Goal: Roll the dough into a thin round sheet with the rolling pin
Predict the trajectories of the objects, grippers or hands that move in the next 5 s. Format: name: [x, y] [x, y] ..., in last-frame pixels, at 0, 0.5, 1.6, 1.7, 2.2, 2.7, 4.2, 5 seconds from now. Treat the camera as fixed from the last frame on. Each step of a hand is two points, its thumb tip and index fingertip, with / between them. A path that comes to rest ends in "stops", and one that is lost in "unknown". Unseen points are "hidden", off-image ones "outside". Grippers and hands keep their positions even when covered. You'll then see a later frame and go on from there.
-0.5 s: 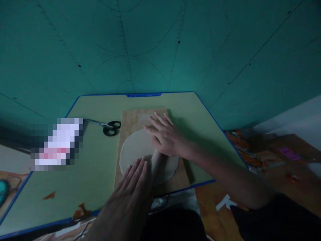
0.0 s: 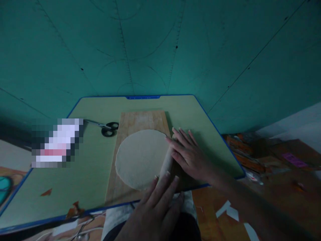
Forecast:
wooden rolling pin: [167, 165] [164, 168] [199, 136] [198, 136] [198, 137] [191, 138] [142, 147] [155, 145]
round dough sheet: [144, 159] [144, 159] [145, 154] [145, 154] [141, 150] [145, 148] [148, 151] [148, 151]
left hand: [163, 211]/[182, 195] [129, 159]/[133, 146] [124, 139]/[125, 140] [123, 140]/[125, 141] [119, 135]/[121, 130] [140, 146]/[132, 130] [140, 167]/[143, 142] [144, 128]/[144, 123]
right hand: [171, 152]/[164, 139] [182, 166]/[180, 155] [206, 146]/[202, 142] [206, 146]/[202, 142] [206, 147]/[203, 143] [201, 147]/[199, 143] [135, 137]/[134, 125] [167, 152]/[161, 144]

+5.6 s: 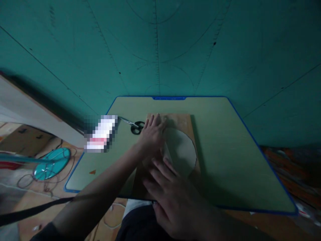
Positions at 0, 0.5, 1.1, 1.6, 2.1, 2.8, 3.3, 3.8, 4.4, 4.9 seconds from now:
wooden rolling pin: [167, 154] [168, 153] [164, 162] [147, 159] [129, 158] [117, 163] [118, 161] [136, 151] [156, 140] [156, 142]
left hand: [164, 129]/[166, 120] [171, 134]/[175, 126] [169, 139]/[170, 129] [153, 150]/[151, 133] [126, 149]/[131, 136] [115, 155]/[120, 153] [118, 155]/[123, 154] unknown
right hand: [150, 205]/[141, 179] [163, 197]/[149, 177] [151, 218]/[134, 196] outside/[108, 236] [183, 139]/[183, 140] [181, 132]/[181, 135] [188, 128]/[183, 127] [182, 142]/[178, 127] [157, 117]/[156, 117] [161, 119]/[156, 117]

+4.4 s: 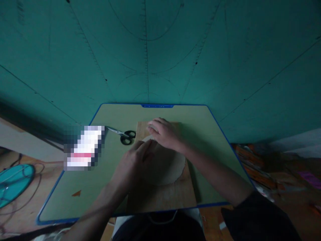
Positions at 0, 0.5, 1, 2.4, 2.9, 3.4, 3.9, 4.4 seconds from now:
wooden rolling pin: [148, 150] [148, 151] [157, 155] [213, 167] [214, 169] [214, 171] [210, 170] [171, 162]
left hand: [151, 152]/[156, 143] [134, 170]/[146, 151] [158, 178]/[159, 152] [144, 146]/[138, 153] [141, 148]/[140, 148] [138, 142]/[138, 142] [133, 152]/[138, 144] [136, 146]/[137, 142]
right hand: [149, 127]/[147, 126] [151, 127]/[146, 126] [156, 135]/[153, 124] [219, 127]/[211, 138] [219, 127]/[211, 138] [218, 127]/[210, 140] [212, 130]/[208, 140] [180, 127]/[183, 138]

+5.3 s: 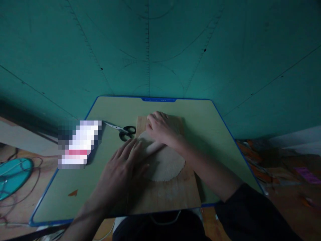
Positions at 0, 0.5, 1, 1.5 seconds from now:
wooden rolling pin: [149, 149] [162, 168] [152, 155] [169, 167]
left hand: [145, 165]/[142, 146] [166, 213]/[163, 177] [145, 175]/[147, 152] [168, 225]/[185, 188]
right hand: [148, 123]/[148, 122] [165, 151]/[158, 136] [146, 119]/[147, 124] [170, 144]/[162, 132]

